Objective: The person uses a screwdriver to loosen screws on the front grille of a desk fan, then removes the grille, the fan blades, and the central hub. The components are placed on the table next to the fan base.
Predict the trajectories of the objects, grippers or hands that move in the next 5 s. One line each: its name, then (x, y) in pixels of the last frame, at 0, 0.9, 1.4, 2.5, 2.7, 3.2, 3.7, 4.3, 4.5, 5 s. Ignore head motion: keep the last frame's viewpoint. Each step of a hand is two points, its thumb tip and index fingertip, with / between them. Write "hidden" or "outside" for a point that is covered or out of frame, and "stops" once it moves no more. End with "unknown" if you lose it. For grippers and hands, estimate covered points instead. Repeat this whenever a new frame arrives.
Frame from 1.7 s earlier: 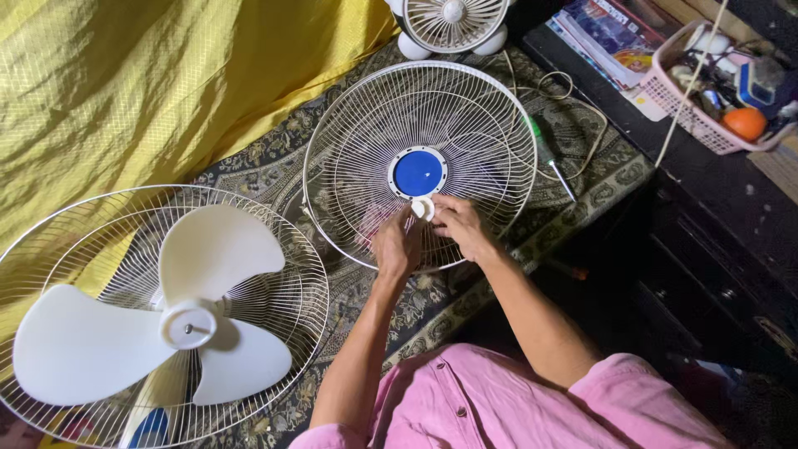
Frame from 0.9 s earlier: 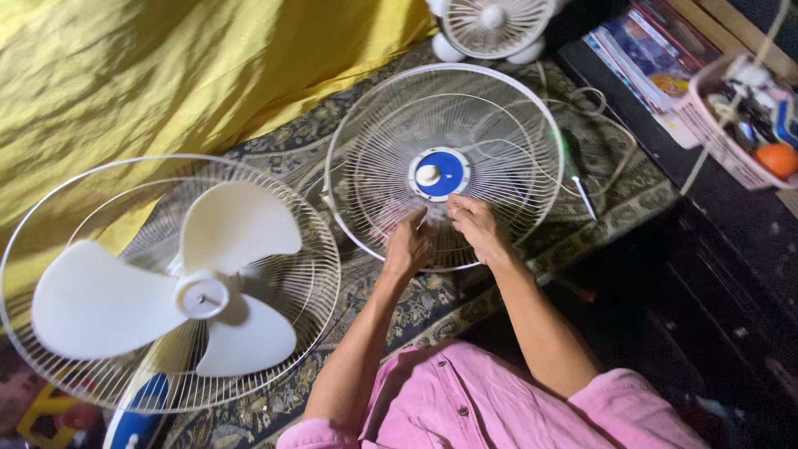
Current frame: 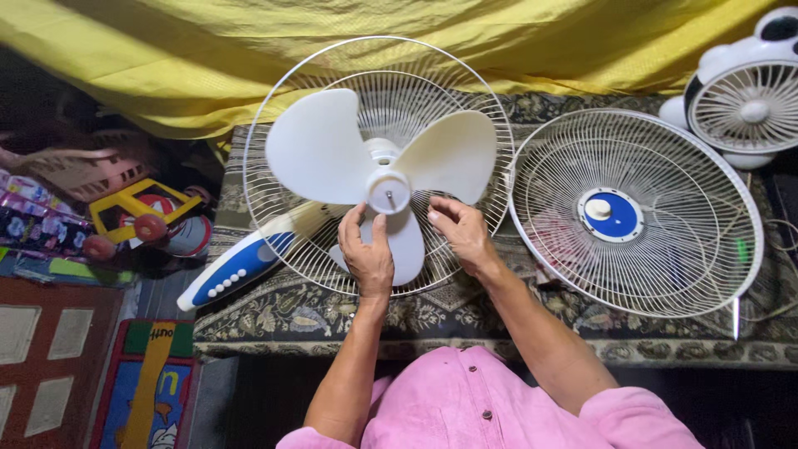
white three-blade fan propeller: (389, 193) (382, 194) (383, 197) (516, 193) (573, 203) (645, 205) (644, 206) (624, 197) (636, 212) (636, 212)
left hand: (382, 216)/(362, 204) (376, 203)/(357, 197) (375, 202)/(358, 199) (487, 207)/(484, 189) (547, 213)/(546, 193) (608, 210)/(601, 194) (616, 210)/(593, 199) (604, 222)/(590, 209) (608, 214)/(599, 204) (498, 208)/(496, 197)
right hand: (431, 215)/(431, 199) (390, 201)/(404, 178) (396, 202)/(403, 179) (523, 211)/(531, 193) (573, 224)/(579, 208) (665, 233)/(663, 218) (668, 223)/(664, 215) (659, 222)/(658, 213) (663, 210)/(660, 202) (527, 209)/(526, 194)

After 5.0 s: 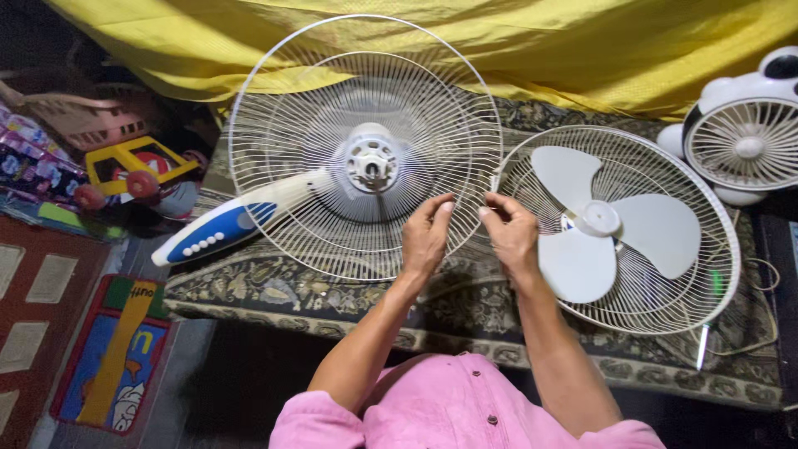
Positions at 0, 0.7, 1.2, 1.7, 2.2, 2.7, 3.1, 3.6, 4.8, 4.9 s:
white round grille lock nut: (370, 167) (367, 176) (373, 181) (372, 186) (368, 185) (371, 183) (373, 182) stops
left hand: (448, 205)/(451, 194) (351, 195)/(345, 170) (368, 214)/(343, 166) (369, 216)/(347, 169) (367, 216)/(345, 168) (364, 218)/(352, 175) (366, 218)/(357, 177) stops
right hand: (481, 210)/(484, 195) (356, 196)/(377, 164) (360, 198)/(372, 167) (364, 193)/(367, 169) (372, 203)/(353, 173) (353, 201)/(378, 172) (361, 195)/(375, 172) (367, 203)/(365, 171) (378, 201)/(390, 182) (381, 199)/(389, 184)

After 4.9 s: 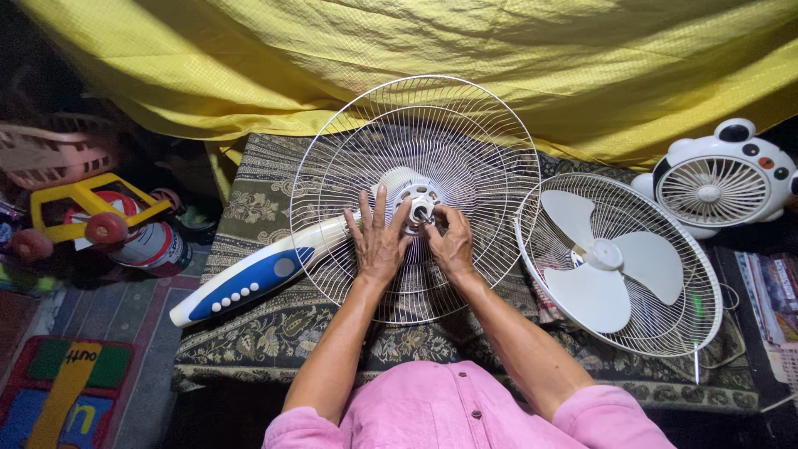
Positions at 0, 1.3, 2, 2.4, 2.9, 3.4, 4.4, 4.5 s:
left hand: (413, 241)/(410, 203) (416, 244)/(406, 207) (412, 242)/(407, 205) (412, 240)/(404, 214) (412, 242)/(401, 207) (412, 240)/(407, 227) (413, 240)/(405, 205) (413, 241)/(405, 205)

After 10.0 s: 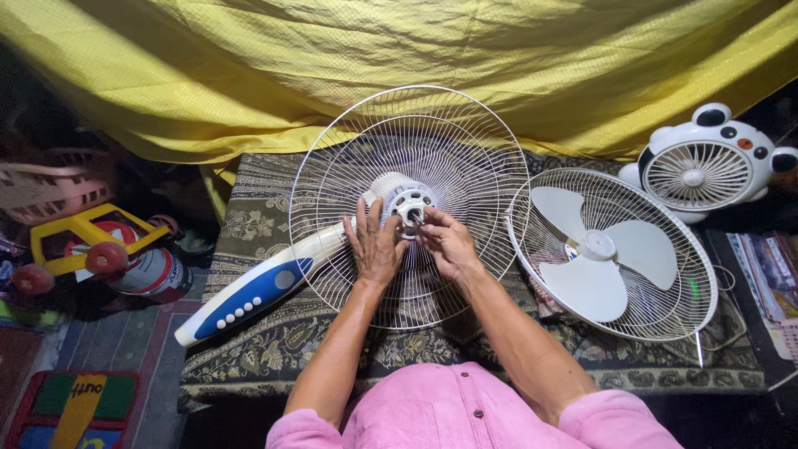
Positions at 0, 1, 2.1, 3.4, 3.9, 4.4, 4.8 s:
left hand: (408, 243)/(399, 221) (408, 244)/(401, 206) (408, 244)/(400, 206) (409, 243)/(402, 210) (408, 245)/(396, 205) (413, 235)/(400, 222) (410, 234)/(397, 218)

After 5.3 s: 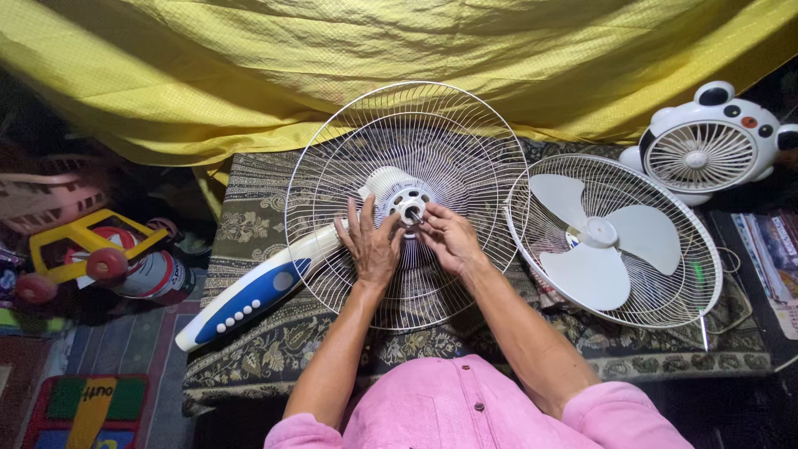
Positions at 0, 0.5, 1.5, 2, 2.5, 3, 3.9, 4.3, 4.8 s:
left hand: (406, 234)/(399, 223) (403, 233)/(395, 208) (408, 231)/(401, 217) (404, 230)/(400, 202) (410, 231)/(396, 203) (413, 228)/(399, 217) (413, 230)/(396, 214) (408, 228)/(404, 205) (410, 234)/(402, 201)
right hand: (432, 217)/(427, 205) (429, 220)/(422, 212) (431, 219)/(426, 207) (432, 220)/(426, 211) (437, 211)/(430, 203) (435, 209)/(425, 203) (435, 206)/(423, 202) (439, 209)/(422, 214) (453, 196)/(432, 199)

